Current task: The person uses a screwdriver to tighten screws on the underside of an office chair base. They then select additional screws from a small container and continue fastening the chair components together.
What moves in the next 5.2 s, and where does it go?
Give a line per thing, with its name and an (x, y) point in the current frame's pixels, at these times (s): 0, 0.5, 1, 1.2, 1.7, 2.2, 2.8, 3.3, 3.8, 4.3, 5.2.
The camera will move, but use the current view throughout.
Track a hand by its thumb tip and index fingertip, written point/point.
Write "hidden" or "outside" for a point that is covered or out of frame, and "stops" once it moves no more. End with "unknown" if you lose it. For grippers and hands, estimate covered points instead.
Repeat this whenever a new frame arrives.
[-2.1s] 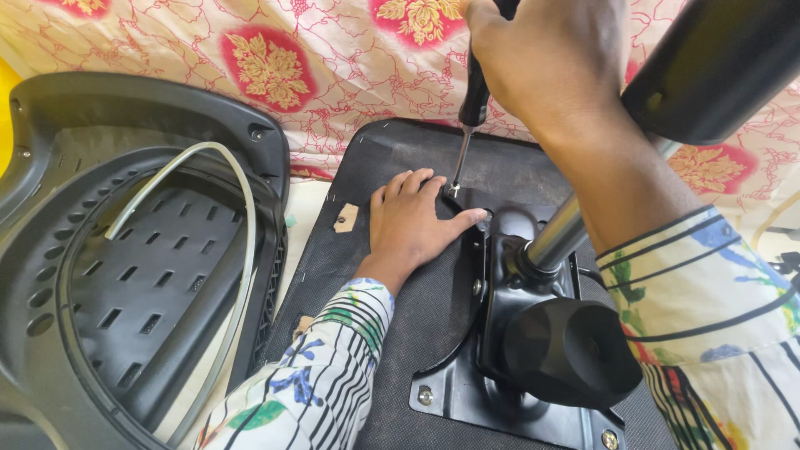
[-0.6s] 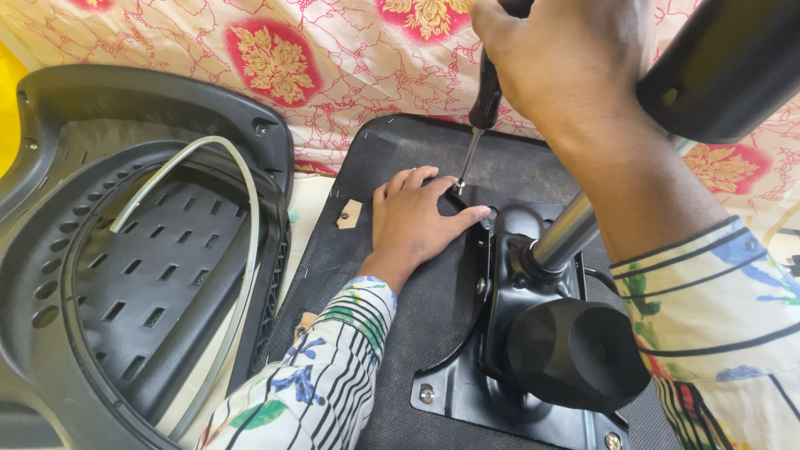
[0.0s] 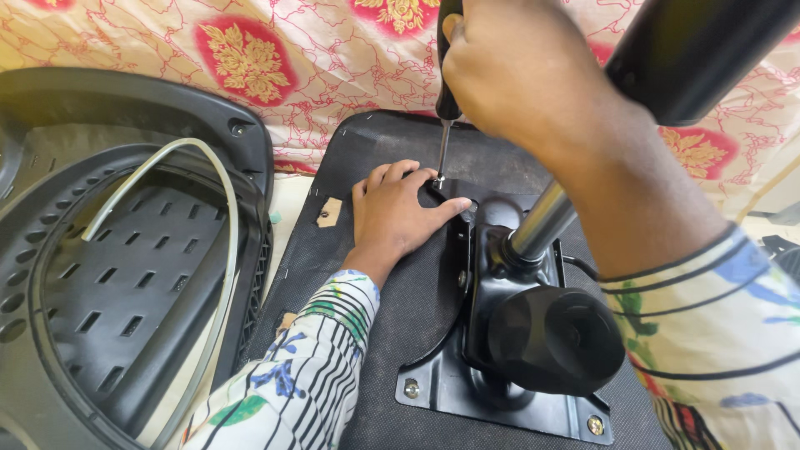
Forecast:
black-handled screwdriver: (449, 85) (465, 86) (449, 100) (459, 90) (477, 97) (466, 103) (471, 113) (478, 110) (471, 115) (476, 105) (475, 113)
left hand: (467, 208)/(433, 178) (465, 208)/(430, 176) (460, 209)/(429, 179) (459, 207)/(429, 178) (461, 211)/(405, 152) (456, 210)/(405, 159) (454, 209)/(410, 163) (455, 209)/(410, 163) (454, 207)/(410, 162) (455, 207)/(412, 163) (456, 208)/(435, 168)
right hand: (460, 40)/(473, 45) (495, 32)/(510, 26) (420, 45)/outside (435, 47)/outside (454, 48)/(507, 15) (492, 53)/outside (461, 88)/outside (508, 67)/(491, 10) (494, 75)/outside (444, 50)/(502, 23) (460, 96)/outside

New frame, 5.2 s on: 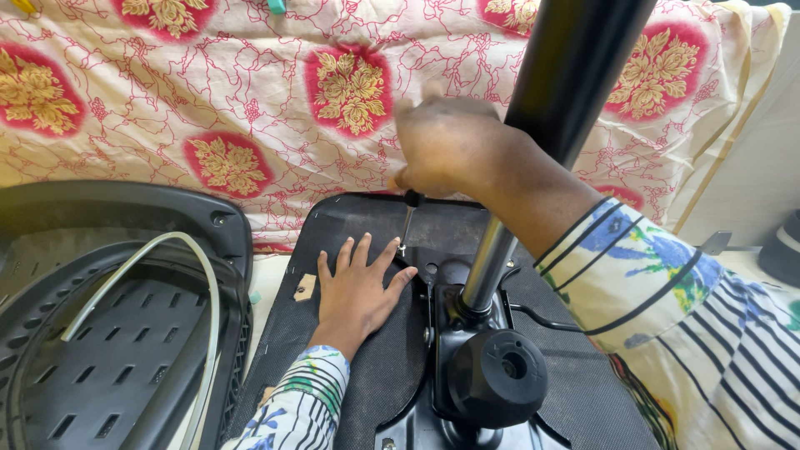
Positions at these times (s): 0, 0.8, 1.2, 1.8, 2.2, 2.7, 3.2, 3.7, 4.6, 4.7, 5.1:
black-handled screwdriver: (414, 196) (394, 148) (400, 177) (392, 185) (390, 176) (373, 194) (336, 237) (365, 256) (364, 252) (353, 240) (347, 234)
left hand: (414, 272)/(394, 238) (415, 249)/(406, 251) (414, 246)/(405, 246) (408, 247)/(396, 255) (389, 228)/(324, 206) (383, 203)/(361, 187) (340, 241)/(324, 252) (371, 255)/(352, 263) (374, 250)/(355, 265) (361, 244)/(346, 268) (354, 225)/(340, 251)
right hand: (399, 186)/(414, 116) (387, 150)/(396, 99) (383, 177)/(403, 152) (384, 190)/(390, 165) (378, 180)/(391, 150) (381, 177)/(408, 150) (413, 129)/(473, 101) (412, 130)/(497, 94) (416, 139)/(509, 94) (417, 139)/(506, 92) (412, 132)/(474, 101)

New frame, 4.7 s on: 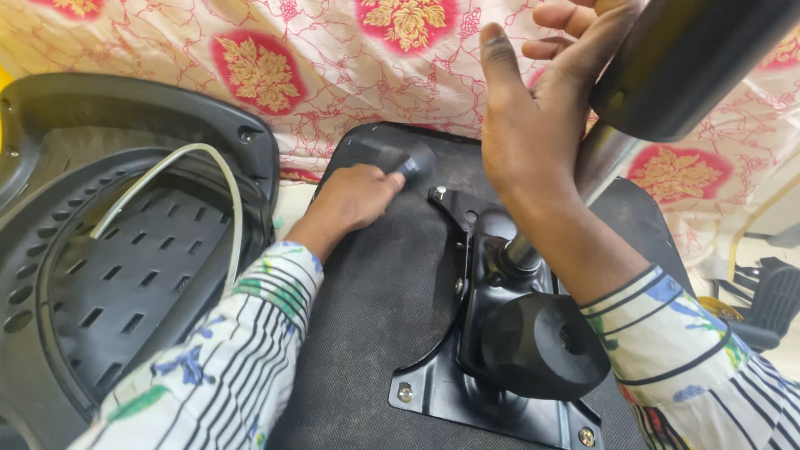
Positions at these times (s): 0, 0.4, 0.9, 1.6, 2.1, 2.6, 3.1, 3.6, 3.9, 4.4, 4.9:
black-handled screwdriver: (390, 179) (383, 172) (379, 158) (398, 192) (406, 194) (390, 177) (408, 194) (399, 185) (410, 183) (403, 179) (440, 210)
left hand: (398, 185)/(379, 210) (393, 162)/(374, 191) (391, 170)/(374, 195) (407, 197)/(386, 202) (427, 190)/(405, 191) (400, 181)/(382, 186) (427, 195)/(409, 194) (412, 190)/(392, 193) (430, 189)/(409, 192) (419, 179)/(399, 184) (462, 216)/(438, 228)
right hand: (489, 52)/outside (486, 40)/outside (492, 43)/outside (492, 47)/outside (485, 44)/(557, 7) (489, 41)/outside (485, 42)/outside (488, 43)/outside (487, 40)/outside (480, 41)/(544, 3) (482, 41)/(545, 3)

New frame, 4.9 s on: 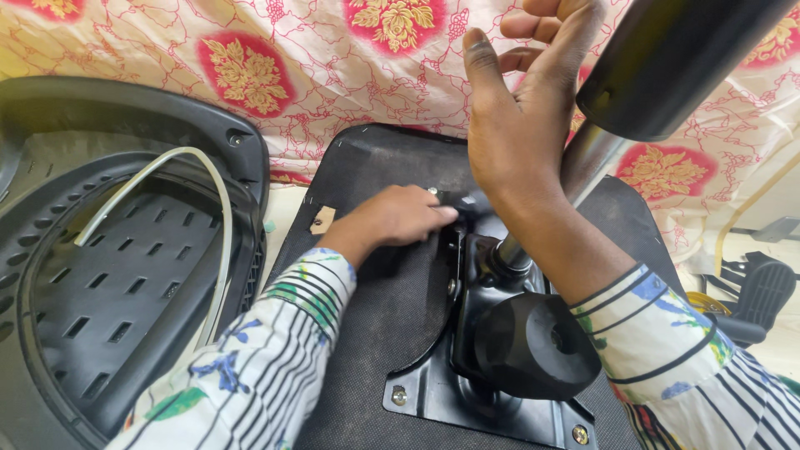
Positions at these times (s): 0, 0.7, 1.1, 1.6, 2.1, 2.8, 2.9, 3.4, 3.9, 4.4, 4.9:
black-handled screwdriver: (431, 207) (426, 200) (424, 189) (426, 205) (416, 201) (414, 184) (413, 183) (412, 185) (408, 189) (413, 192) (415, 195)
left hand: (454, 213)/(430, 225) (439, 206)/(421, 196) (441, 195)/(419, 191) (445, 212)/(441, 194) (442, 206)/(439, 192) (438, 182)/(434, 170) (437, 184)/(434, 180) (441, 192)/(433, 177) (442, 189)/(430, 182) (444, 191)/(432, 184) (448, 204)/(442, 199)
right hand: (471, 35)/outside (468, 33)/(529, 1) (477, 31)/outside (453, 53)/(512, 18) (440, 72)/(498, 30) (441, 81)/(483, 51) (431, 83)/(473, 55) (431, 92)/(464, 67) (419, 98)/(445, 77) (424, 106)/(451, 86) (425, 109)/(449, 89)

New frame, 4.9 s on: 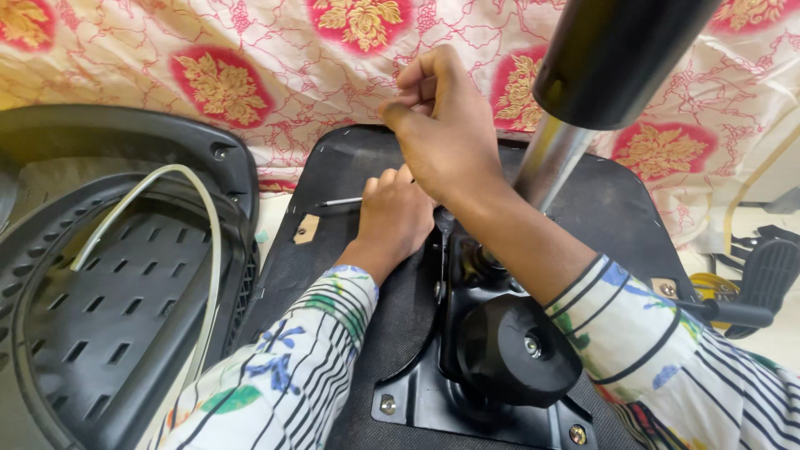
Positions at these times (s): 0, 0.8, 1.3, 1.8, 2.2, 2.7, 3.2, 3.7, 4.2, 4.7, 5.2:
black-handled screwdriver: (398, 195) (391, 186) (387, 186) (418, 122) (458, 55) (451, 83) (438, 98) (434, 97) (426, 102) (392, 108) (409, 116)
silver screw: hidden hidden hidden (413, 194) (413, 194) (410, 191) (406, 192) (382, 195) stops
left hand: (431, 201)/(425, 196) (420, 189)/(411, 176) (423, 186)/(409, 163) (412, 137)/(411, 116) (438, 195)/(390, 144) (423, 190)/(387, 160) (419, 194)/(397, 160) (414, 192)/(389, 163) stops
right hand: (387, 110)/(409, 88) (384, 116)/(399, 101) (375, 130)/(393, 117) (398, 121)/(470, 53) (420, 57)/outside (418, 60)/outside (412, 71)/(477, 4) (411, 69)/(467, 5) (403, 78)/(449, 0) (369, 68)/(400, 26) (409, 57)/outside

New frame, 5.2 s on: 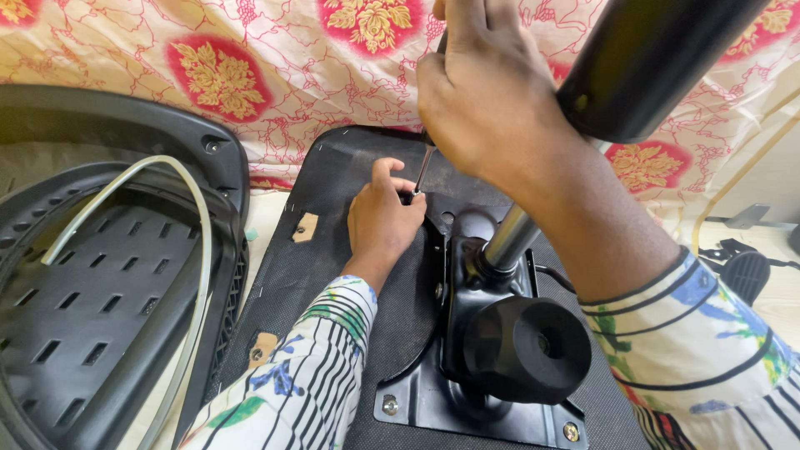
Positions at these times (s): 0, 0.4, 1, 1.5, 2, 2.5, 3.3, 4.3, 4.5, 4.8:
black-handled screwdriver: (435, 119) (433, 121) (442, 117) (442, 111) (438, 106) (433, 101) (435, 109) (431, 101) (436, 110) (439, 111)
silver screw: (416, 195) (426, 193) (442, 190) (429, 192) (429, 194) (427, 194) stops
right hand: (441, 61)/(446, 1) (427, 58)/(443, 28) (429, 97)/(428, 9) (430, 73)/(466, 46) (415, 45)/(460, 7) (417, 36)/outside (429, 59)/(427, 18) (463, 62)/(427, 14) (420, 46)/(471, 22) (456, 55)/(443, 15)

